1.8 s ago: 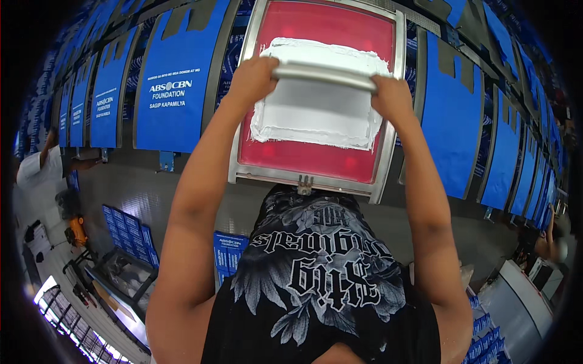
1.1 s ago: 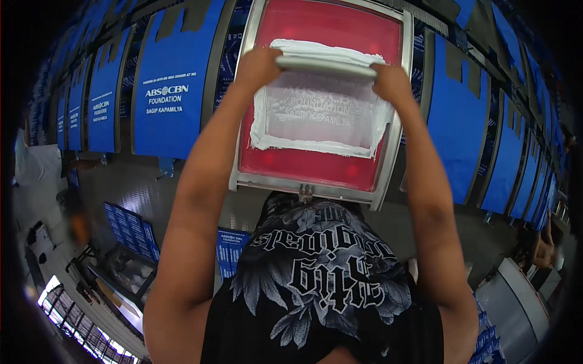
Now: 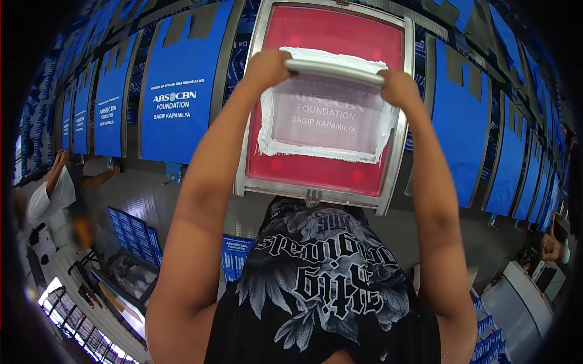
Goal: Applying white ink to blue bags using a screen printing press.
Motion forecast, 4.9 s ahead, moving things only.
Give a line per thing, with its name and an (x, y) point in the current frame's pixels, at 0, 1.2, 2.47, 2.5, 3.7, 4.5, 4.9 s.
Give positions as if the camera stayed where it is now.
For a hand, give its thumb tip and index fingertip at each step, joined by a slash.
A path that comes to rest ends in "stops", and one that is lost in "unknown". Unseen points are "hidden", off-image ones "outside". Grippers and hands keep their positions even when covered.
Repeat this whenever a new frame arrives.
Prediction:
metal-handled squeegee: (334, 73) (319, 44) (340, 124) (346, 126) (444, 150) (460, 137) (447, 189)
red printing screen with metal frame: (328, 104) (323, 106) (343, 106) (350, 108) (445, 140) (453, 142) (453, 142)
left hand: (290, 78)/(287, 68) (317, 205)/(315, 214) (246, 139)/(248, 137) (254, 143)/(254, 140) (388, 152)/(374, 146) (431, 134)/(436, 124) (416, 190)/(425, 177)
right hand: (387, 94)/(378, 82) (372, 59)/(360, 43) (391, 137)/(393, 131) (401, 142)/(402, 134) (475, 166)/(474, 157) (481, 151)/(479, 143) (471, 198)/(468, 187)

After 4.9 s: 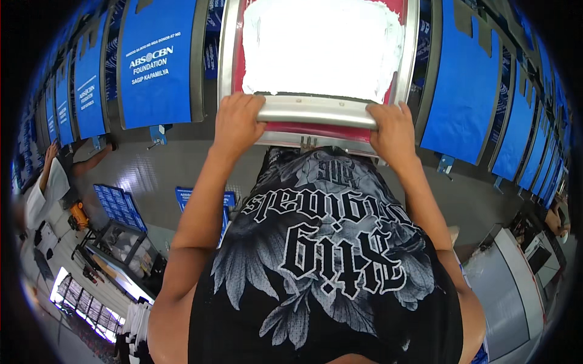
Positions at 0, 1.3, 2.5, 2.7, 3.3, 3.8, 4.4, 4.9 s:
metal-handled squeegee: (317, 110) (323, 66) outside outside (306, 90) (307, 67) (454, 118) (453, 102)
red printing screen with metal frame: (319, 50) (319, 50) (316, 46) (319, 48) (312, 45) (309, 47) (449, 92) (445, 84)
left hand: (259, 116)/(264, 98) (271, 65)/(274, 53) (307, 156)/(302, 165) (317, 157)/(316, 169) (309, 146)/(304, 160) (212, 87)/(209, 82) (385, 106)/(372, 95) (381, 90)/(369, 83)
right hand: (379, 125)/(370, 107) (383, 78)/(374, 65) (386, 5)/outside (375, 4)/outside (371, 107)/(370, 92) (375, 79)/(377, 74) (485, 142)/(485, 133) (484, 126)/(484, 117)

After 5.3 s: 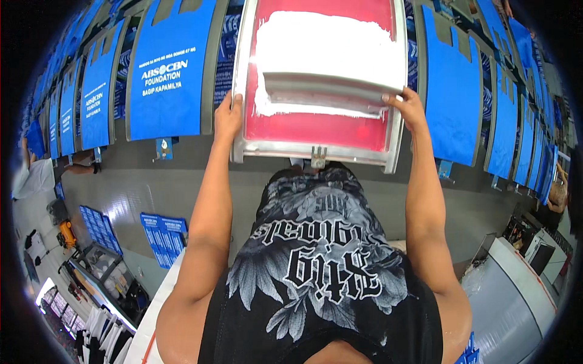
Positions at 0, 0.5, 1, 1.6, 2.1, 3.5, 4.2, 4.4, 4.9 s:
metal-handled squeegee: (331, 90) (334, 61) (327, 125) (327, 100) (328, 109) (316, 15) (320, 107) (332, 97) (367, 99)
red printing screen with metal frame: (323, 66) (324, 66) (324, 66) (324, 66) (324, 66) (320, 70) (317, 69) (323, 70) (356, 75)
left hand: (239, 97)/(230, 91) (279, 61)/(282, 51) (276, 127)/(280, 112) (276, 97)/(281, 87) (277, 107)/(283, 93) (322, 171)/(319, 184) (320, 161)/(312, 179) (305, 143)/(291, 156) (266, 113)/(262, 106)
right hand: (386, 102)/(385, 91) (388, 79)/(382, 69) (380, 134)/(371, 118) (381, 111)/(371, 96) (382, 120)/(372, 102) (366, 23)/(354, 10) (382, 117)/(378, 100) (387, 111)/(385, 99) (422, 112)/(420, 103)

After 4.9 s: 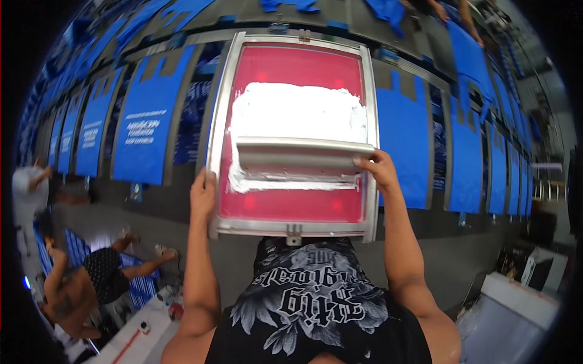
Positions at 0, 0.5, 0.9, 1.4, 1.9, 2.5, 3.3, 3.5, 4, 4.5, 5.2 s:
metal-handled squeegee: (305, 157) (393, 164) (389, 158) (386, 169) (393, 162) (386, 163) (390, 185) (405, 181) (396, 175) (397, 124) (396, 187)
red printing screen with metal frame: (297, 135) (388, 150) (385, 149) (389, 143) stops
left hand: (215, 172)/(215, 166) (326, 174)/(318, 166) (322, 163)/(310, 159) (349, 167)/(340, 158) unknown
right hand: (360, 162)/(360, 153) (430, 174)/(428, 166) (426, 166)/(425, 158) (424, 175)/(424, 165) (426, 178)/(426, 167) (425, 174)/(422, 161) (429, 194)/(425, 185) (431, 194)/(426, 183) (428, 184)/(423, 173) (427, 141)/(421, 132) (428, 190)/(420, 180)

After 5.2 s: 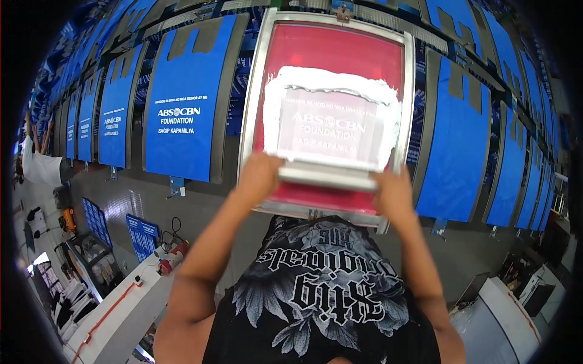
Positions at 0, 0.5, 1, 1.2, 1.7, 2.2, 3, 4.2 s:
metal-handled squeegee: (327, 177) (327, 166) (337, 79) (338, 58) (329, 72) (316, 176) (398, 159) (445, 170)
red printing screen with metal frame: (329, 120) (329, 120) (329, 120) (329, 120) (330, 123) (329, 118) (387, 135) (442, 155)
left hand: (279, 166)/(286, 155) (278, 161)/(282, 149) (294, 77)/(284, 62) (298, 141)/(284, 133) (324, 224)/(322, 234) (322, 215)/(313, 228) (300, 176)/(293, 162) (386, 176)/(370, 164)
right hand: (380, 184)/(372, 169) (381, 177)/(373, 162) (393, 92)/(384, 80) (399, 79)/(389, 66) (376, 86)/(363, 68) (369, 189)/(365, 170) (443, 176)/(442, 164) (475, 182)/(474, 173)

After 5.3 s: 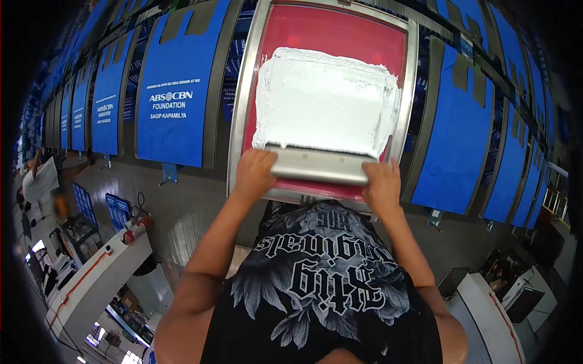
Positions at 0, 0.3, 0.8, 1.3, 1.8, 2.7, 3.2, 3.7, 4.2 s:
metal-handled squeegee: (320, 166) (332, 80) (335, 73) (337, 73) (334, 82) (319, 70) (304, 152) (315, 156) (326, 87)
left hand: (268, 163)/(273, 152) (282, 86)/(281, 73) (286, 78)/(282, 66) (287, 79)/(285, 66) (288, 83)/(287, 70) (315, 209)/(313, 221) (309, 198)/(304, 209) (274, 164)/(267, 149) (276, 94)/(280, 81)
right hand: (373, 175)/(367, 162) (387, 107)/(379, 93) (387, 97)/(379, 84) (387, 102)/(379, 87) (387, 103)/(380, 90) (372, 91)/(359, 72) (356, 167)/(353, 152) (373, 173)/(366, 157) (377, 107)/(371, 96)

